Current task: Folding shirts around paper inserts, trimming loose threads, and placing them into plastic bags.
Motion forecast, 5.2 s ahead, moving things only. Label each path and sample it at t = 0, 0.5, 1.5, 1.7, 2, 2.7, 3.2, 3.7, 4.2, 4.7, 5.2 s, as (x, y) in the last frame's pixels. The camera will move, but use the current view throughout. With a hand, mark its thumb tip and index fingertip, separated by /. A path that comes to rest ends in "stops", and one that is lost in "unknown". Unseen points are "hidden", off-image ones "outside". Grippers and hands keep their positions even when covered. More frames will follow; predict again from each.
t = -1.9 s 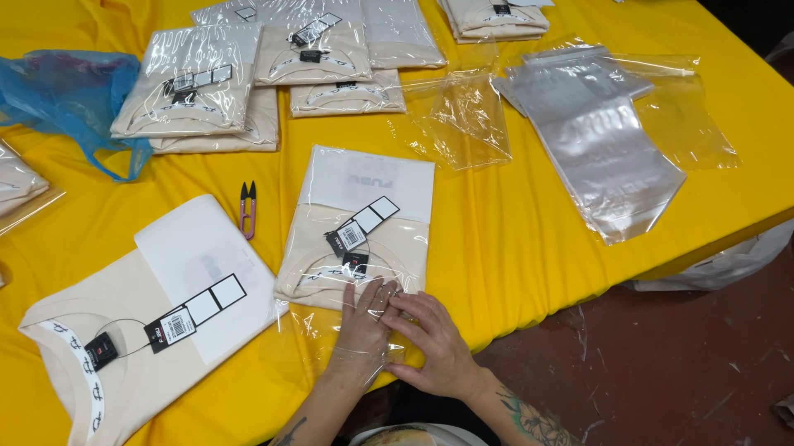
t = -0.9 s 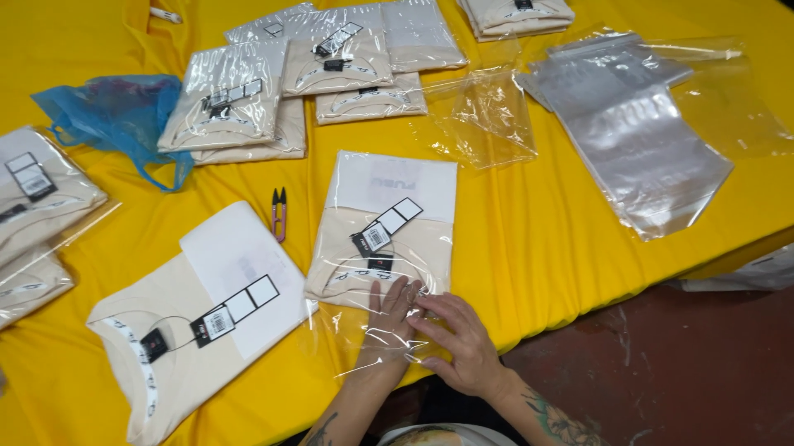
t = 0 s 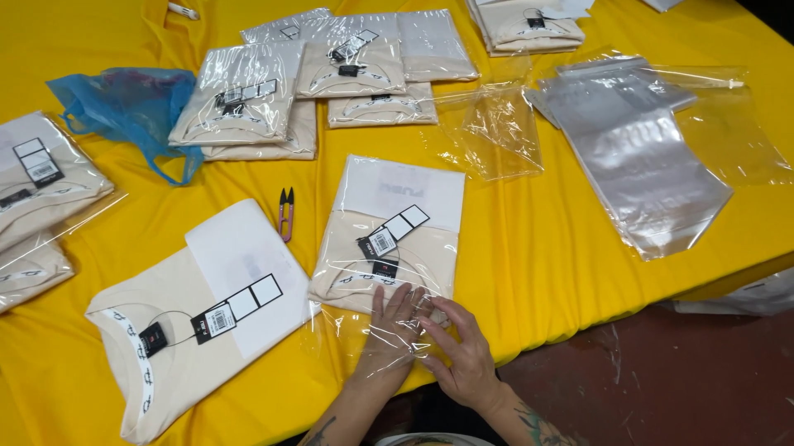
left hand: (425, 331)/(434, 300) (431, 335)/(431, 301) (436, 346)/(432, 304) (426, 334)/(431, 300) (432, 340)/(429, 302) (440, 341)/(428, 309) (419, 328)/(427, 299) (411, 328)/(427, 305) (393, 326)/(401, 298) (392, 315)/(401, 292) (383, 307)/(399, 285)
right hand: (422, 355)/(422, 319) (420, 343)/(416, 306) (716, 127)/outside (706, 45)/(764, 8) (494, 78)/(517, 20) (438, 364)/(423, 312) (746, 71)/outside (439, 367)/(423, 295) (410, 331)/(401, 301) (410, 359)/(398, 334) (404, 403)/(391, 387)

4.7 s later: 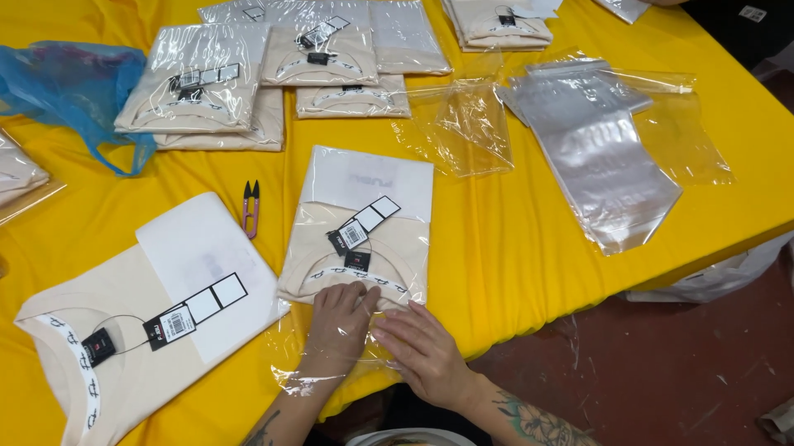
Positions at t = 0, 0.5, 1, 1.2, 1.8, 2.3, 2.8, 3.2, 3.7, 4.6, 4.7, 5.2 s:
left hand: (367, 311)/(376, 288) (358, 304)/(374, 281) (377, 297)/(379, 274) (378, 293)/(382, 263) (372, 288)/(373, 268) (373, 290)/(377, 265) (360, 299)/(380, 265) (371, 297)/(378, 267) (349, 305)/(377, 267) (363, 297)/(380, 265) (368, 292)/(378, 261) (371, 292)/(374, 262)
right hand: (387, 357)/(375, 333) (381, 403)/(368, 388) (408, 323)/(404, 318) (420, 331)/(420, 329) (425, 325)/(404, 312) (405, 346)/(408, 343) (420, 361)/(419, 369) (413, 346)/(411, 350) (419, 351)/(418, 362) (423, 352)/(411, 361) (421, 350)/(404, 350) (422, 365)/(424, 392)

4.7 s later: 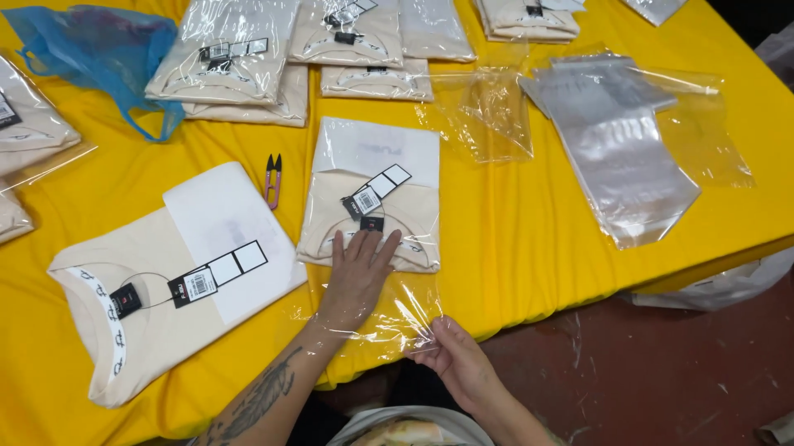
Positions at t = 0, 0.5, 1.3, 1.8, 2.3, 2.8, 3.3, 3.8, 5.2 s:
left hand: (386, 265)/(397, 234) (387, 266)/(392, 237) (381, 270)/(397, 239) (377, 323)/(405, 290) (386, 353)/(394, 326) (408, 326)/(417, 326) (423, 341)/(422, 329) (411, 301)/(396, 273) (401, 284)/(422, 250)
right hand: (435, 321)/(419, 321) (436, 336)/(436, 361) (429, 329)/(419, 341) (461, 330)/(432, 338) (453, 332)/(437, 336) (443, 341)/(446, 344) (442, 339)/(440, 348) (463, 333)/(462, 349) (447, 330)/(431, 324)

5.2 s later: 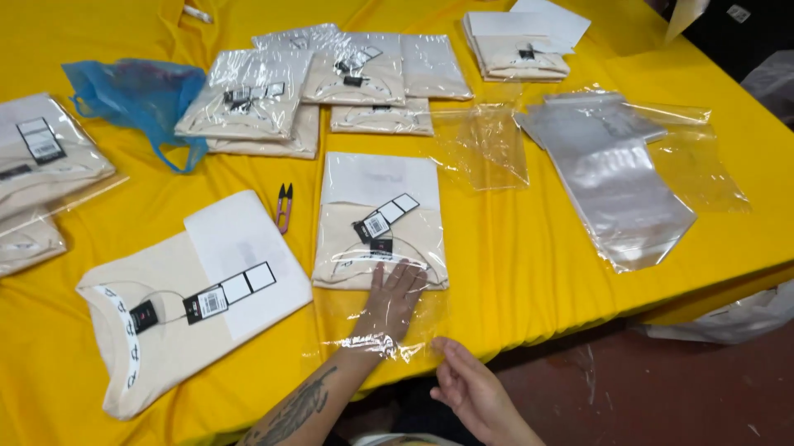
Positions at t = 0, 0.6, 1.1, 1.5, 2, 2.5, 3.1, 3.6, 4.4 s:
left hand: (405, 307)/(425, 273) (404, 296)/(427, 272) (401, 299)/(427, 272) (400, 301)/(426, 274) (405, 295)/(426, 275) (413, 296)/(429, 278) (444, 318)/(429, 281) (442, 313)/(433, 281) (440, 307)/(433, 285)
right hand: (448, 349)/(433, 343) (443, 359)/(441, 351) (446, 365)/(444, 376) (459, 370)/(457, 381) (467, 370)/(444, 366) (473, 355)/(464, 361) (451, 353)/(441, 341) (736, 165)/(731, 61) (474, 152)/(469, 130)

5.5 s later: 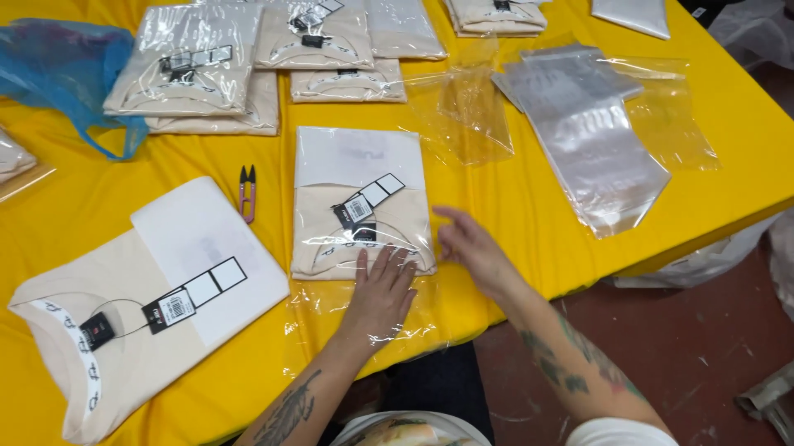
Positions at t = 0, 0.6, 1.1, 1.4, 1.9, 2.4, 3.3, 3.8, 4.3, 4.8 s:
folded cream shirt in clear plastic bag: (361, 206) (359, 207) (358, 206) (360, 211) (362, 209) (373, 207) (361, 211) (356, 242) (364, 230) (386, 183)
left hand: (416, 291)/(415, 269) (407, 287)/(412, 263) (405, 289)/(409, 271) (409, 292)/(411, 270) (408, 289)/(410, 265) (410, 287)/(412, 264) (322, 406)/(320, 386) (328, 392)/(329, 366) (317, 303)/(311, 278) (379, 271)/(385, 255)
right hand: (444, 227)/(438, 206) (441, 324)/(435, 324) (442, 353)/(435, 340) (446, 353)/(440, 357) (452, 348)/(448, 356) (464, 363)/(464, 373) (354, 271)/(352, 230) outside/(336, 372) (423, 259)/(417, 260) (371, 191)/(364, 183)

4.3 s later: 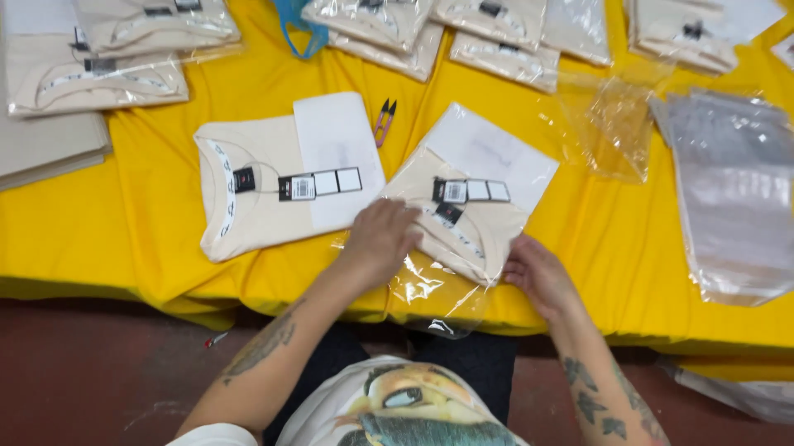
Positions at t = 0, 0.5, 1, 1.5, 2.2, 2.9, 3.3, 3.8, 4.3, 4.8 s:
folded cream shirt in clear plastic bag: (468, 198) (512, 161) (497, 169) (496, 178) (491, 169) (483, 173) (484, 170) (489, 170) (484, 177) (491, 188)
left hand: (419, 234)/(417, 214) (480, 232)/(484, 225) (476, 285)/(483, 275) (480, 312)/(488, 296) (419, 263)/(418, 249) (397, 309)/(395, 286) (394, 320)/(393, 290) (382, 308)/(385, 298) (376, 267)/(387, 255) (403, 291)/(409, 279)
right hand: (516, 244)/(509, 243) (522, 148)/(515, 140) (515, 273)/(534, 240) (489, 256)/(501, 230) (469, 253)/(488, 194) (457, 240)/(472, 188) (454, 241)/(470, 186) (543, 257)/(545, 225) (530, 295)/(528, 272) (537, 301)/(533, 275)

